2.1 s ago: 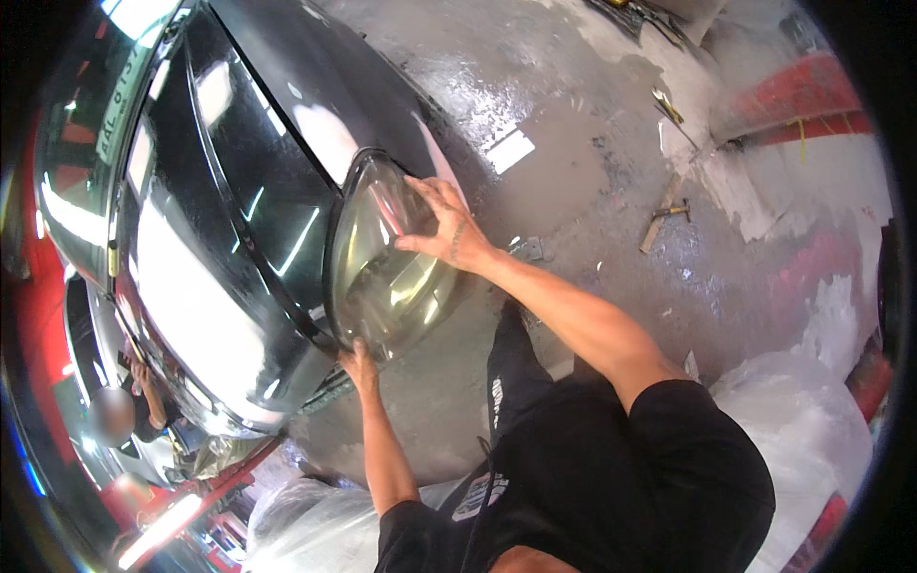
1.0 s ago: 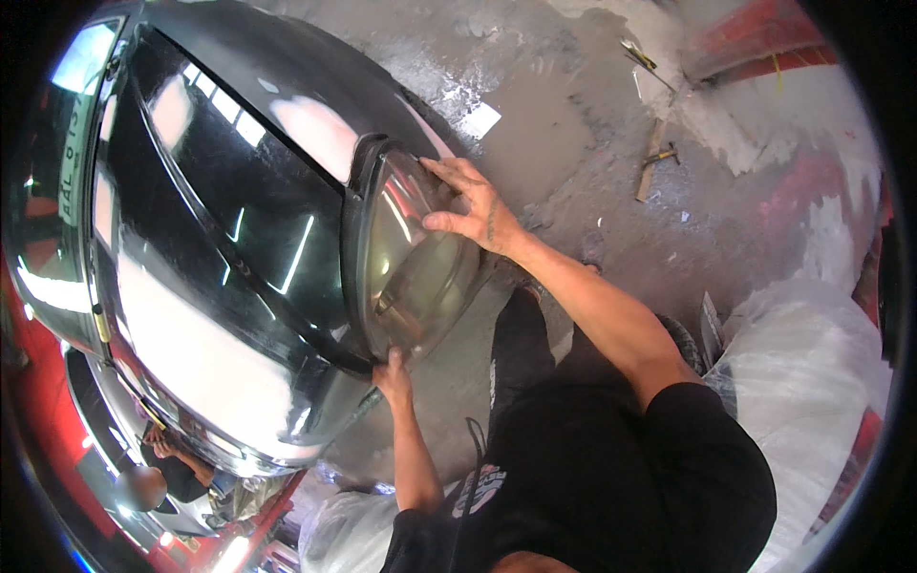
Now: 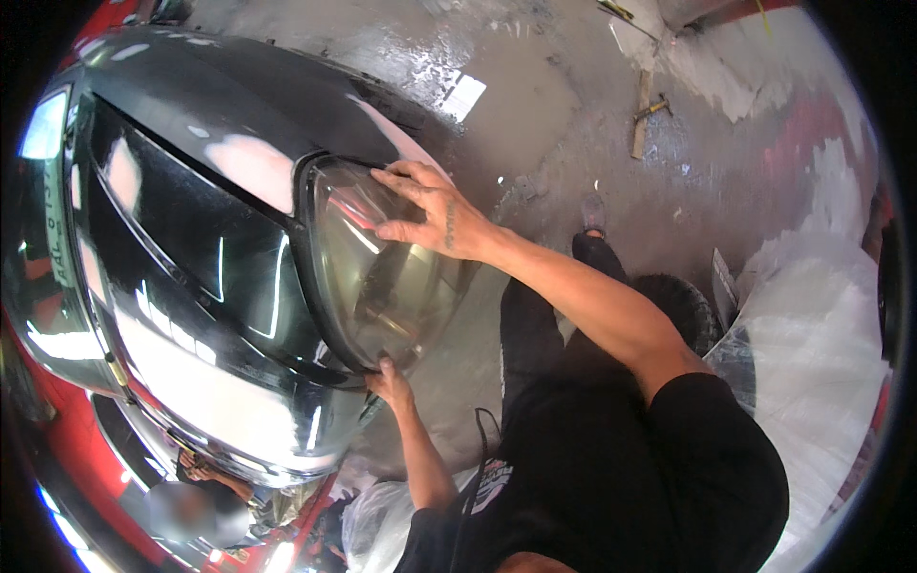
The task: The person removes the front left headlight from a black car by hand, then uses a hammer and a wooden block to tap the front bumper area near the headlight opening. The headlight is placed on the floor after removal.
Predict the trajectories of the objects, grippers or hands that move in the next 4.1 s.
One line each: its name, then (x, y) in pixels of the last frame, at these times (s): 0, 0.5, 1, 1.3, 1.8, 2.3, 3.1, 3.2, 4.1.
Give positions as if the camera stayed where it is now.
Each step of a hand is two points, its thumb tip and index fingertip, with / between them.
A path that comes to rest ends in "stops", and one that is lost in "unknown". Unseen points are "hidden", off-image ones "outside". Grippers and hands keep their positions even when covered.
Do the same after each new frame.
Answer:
car headlight with yellowed clear lens: (380, 265) (371, 268) (359, 271) (357, 274) (368, 267) (375, 261) (380, 263) (375, 269) (368, 269)
left hand: (383, 356)/(363, 348) (371, 360)/(357, 356) (365, 364)/(350, 358) (364, 368)/(346, 361) (368, 361)/(348, 357) (377, 353)/(367, 346) (370, 356)/(366, 352) (362, 362)/(363, 357) (357, 362)/(357, 359)
right hand: (382, 246)/(383, 174) (415, 245)/(418, 185) (434, 292)/(450, 249) (436, 293)/(452, 255) (442, 284)/(453, 256) (388, 288)/(365, 225) (353, 281)/(305, 207) (348, 285)/(303, 212) (329, 281)/(313, 201)

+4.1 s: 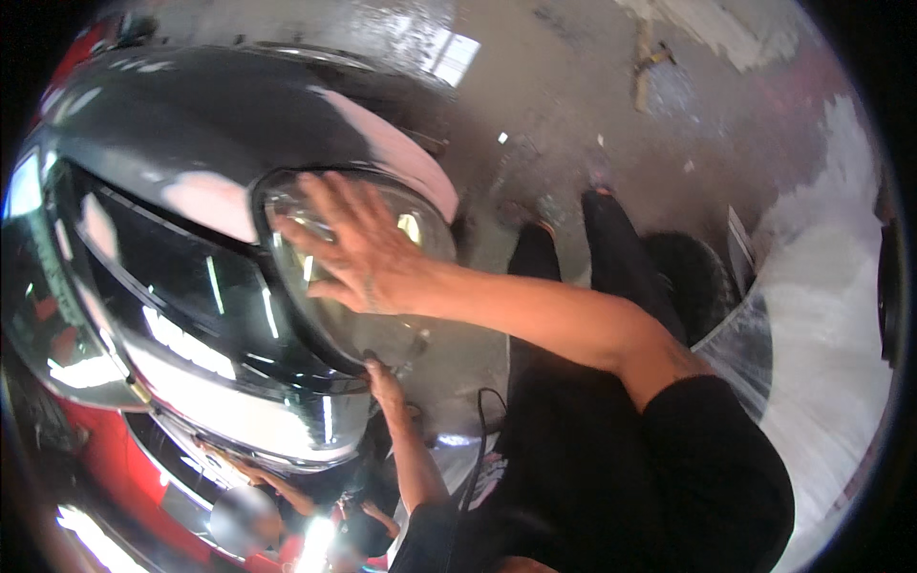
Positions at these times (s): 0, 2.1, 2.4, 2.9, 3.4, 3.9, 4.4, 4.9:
car headlight with yellowed clear lens: (358, 265) (370, 315) (362, 307) (356, 305) (361, 312) (366, 273) (373, 257) (381, 251)
left hand: (362, 354)/(365, 347) (371, 411)/(370, 388) (366, 411)/(360, 384) (367, 410)/(368, 380) (372, 409)/(382, 383) (372, 373)/(374, 367) (375, 339)/(377, 329) (376, 325)/(397, 327)
right hand: (312, 295)/(277, 224) (397, 293)/(363, 196) (389, 291)/(354, 181) (383, 284)/(347, 180) (378, 289)/(349, 201) (373, 281)/(344, 199) (368, 250)/(340, 197) (340, 146)/(345, 128)

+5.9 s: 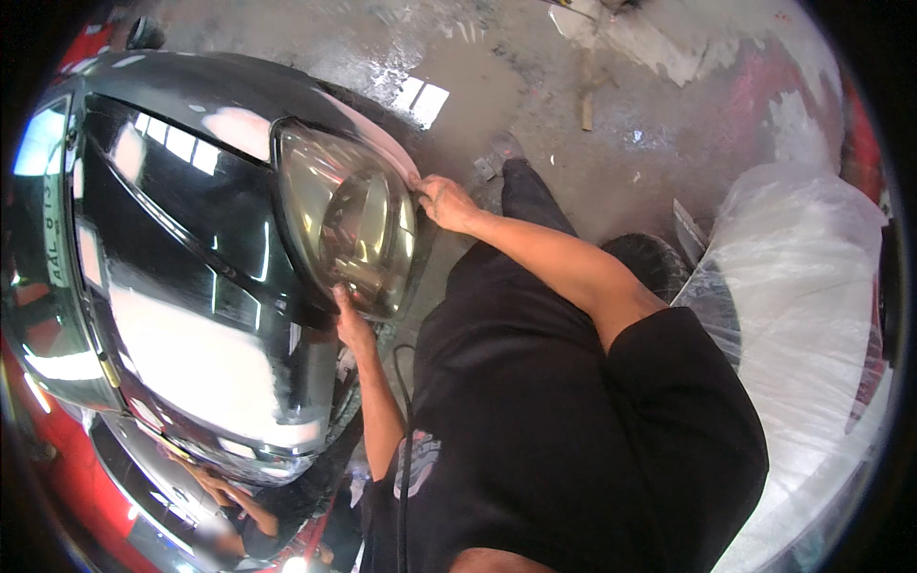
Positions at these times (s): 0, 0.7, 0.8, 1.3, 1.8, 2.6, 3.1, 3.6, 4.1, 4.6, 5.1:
left hand: (334, 287)/(350, 284) (344, 289)/(356, 288) (346, 290)/(359, 294) (349, 293)/(366, 298) (347, 290)/(365, 297) (356, 308)/(358, 308) (361, 320)/(345, 325) (359, 302)/(352, 304) (361, 294)/(367, 295) (357, 286)/(360, 287) (356, 286)/(363, 289)
right hand: (421, 199)/(410, 175) (351, 229)/(335, 159) (351, 228)/(335, 159) (368, 187)/(349, 142) (369, 153)/(347, 134) (328, 216)/(294, 150) (331, 223)/(291, 152) (331, 214)/(293, 143) (329, 205)/(294, 127) (325, 194)/(284, 145) (315, 164)/(285, 141)

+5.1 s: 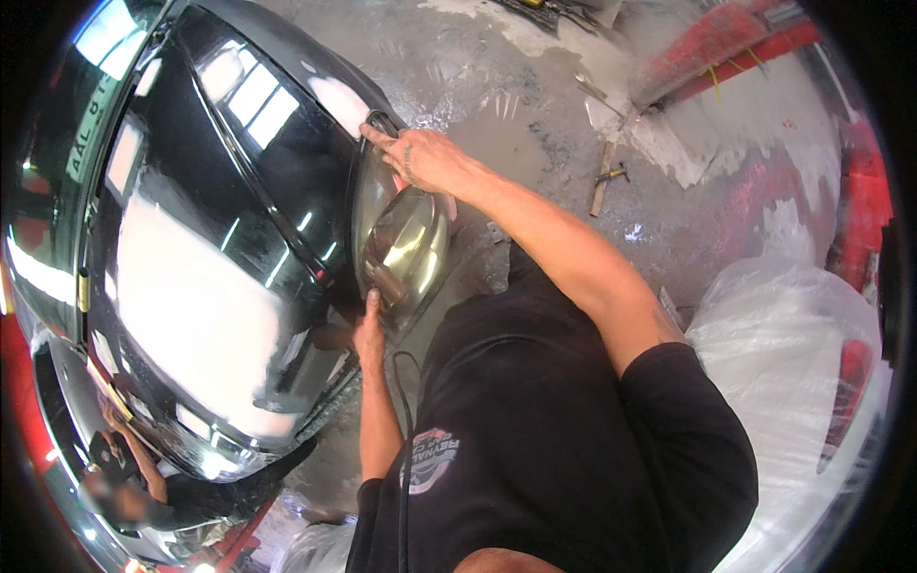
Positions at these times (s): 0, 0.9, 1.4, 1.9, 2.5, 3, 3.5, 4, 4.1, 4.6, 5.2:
right hand: (389, 162)/(368, 133) (368, 135)/(378, 123) (374, 130)/(383, 122) (376, 129)/(383, 124) (374, 133)/(381, 130) (372, 131)/(382, 129) (374, 131)/(384, 128) (382, 145)/(398, 130) (390, 160)/(409, 141) (394, 168)/(414, 149) (389, 213)/(414, 151)

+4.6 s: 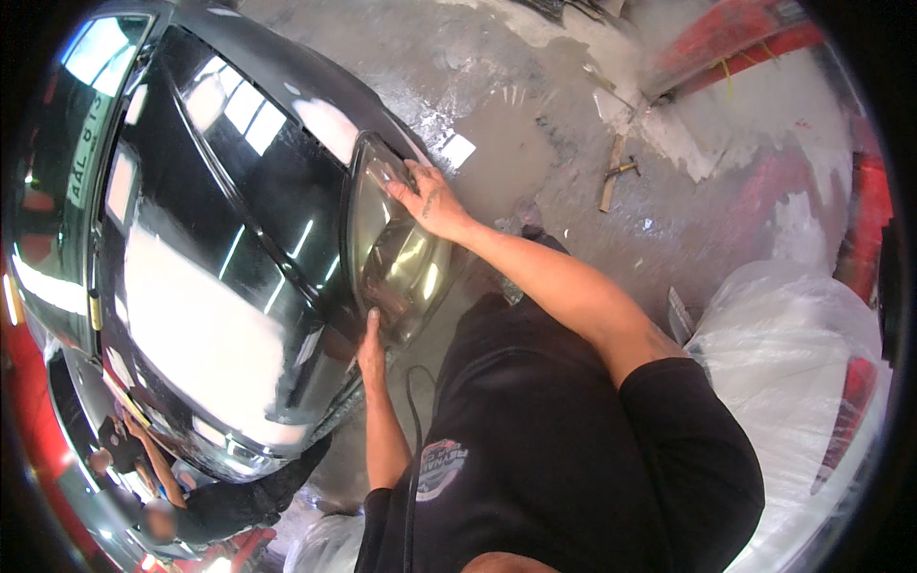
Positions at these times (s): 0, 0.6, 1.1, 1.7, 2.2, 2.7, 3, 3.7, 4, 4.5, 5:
left hand: (376, 310)/(372, 310) (376, 302)/(372, 301) (384, 300)/(376, 295) (384, 298)/(384, 296) (388, 301)/(376, 299) (382, 302)/(375, 304) (379, 306)/(375, 309) (374, 307)/(367, 315) (379, 305)/(372, 311) (389, 302)/(379, 313) (390, 300)/(380, 303)
right hand: (389, 187)/(412, 162) (387, 232)/(410, 167) (392, 222)/(411, 156) (398, 214)/(415, 150) (395, 221)/(416, 154) (391, 230)/(407, 161) (391, 232)/(407, 164) (385, 235)/(401, 167) (388, 233)/(402, 165) (396, 224)/(410, 156) (400, 219)/(414, 152)

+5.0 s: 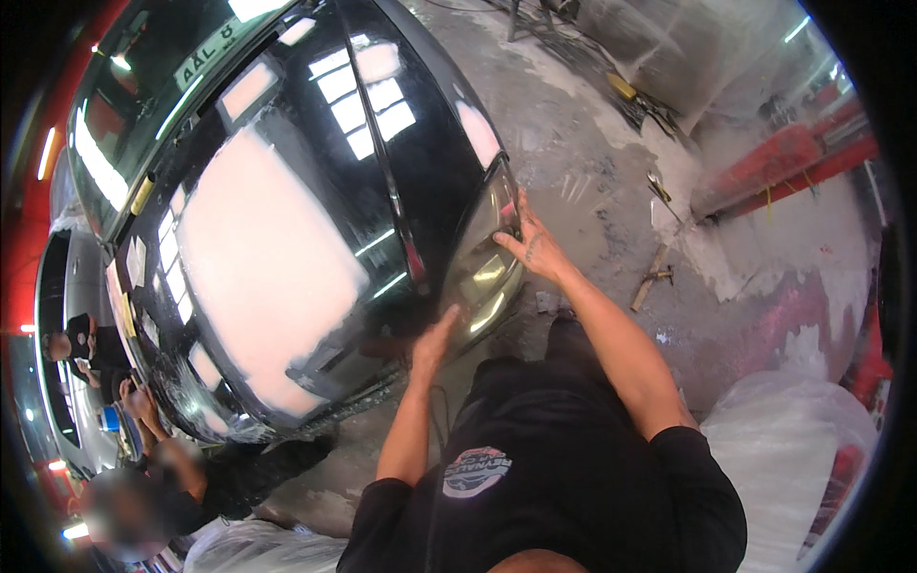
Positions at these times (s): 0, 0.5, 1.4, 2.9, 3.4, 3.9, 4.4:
car headlight with yellowed clear lens: (484, 261) (482, 260) (452, 259) (484, 263) stops
left hand: (455, 309)/(435, 315) (443, 305)/(433, 321) (417, 308)/(410, 309) (439, 303)/(433, 324) (452, 299)/(442, 317) (452, 301)/(432, 303) (453, 299)/(420, 304)
right hand: (496, 238)/(524, 188) (489, 238)/(520, 190) (499, 288)/(495, 287) (504, 237)/(521, 196) (481, 233)/(504, 165) (485, 232)/(498, 162) (494, 229)/(494, 163)

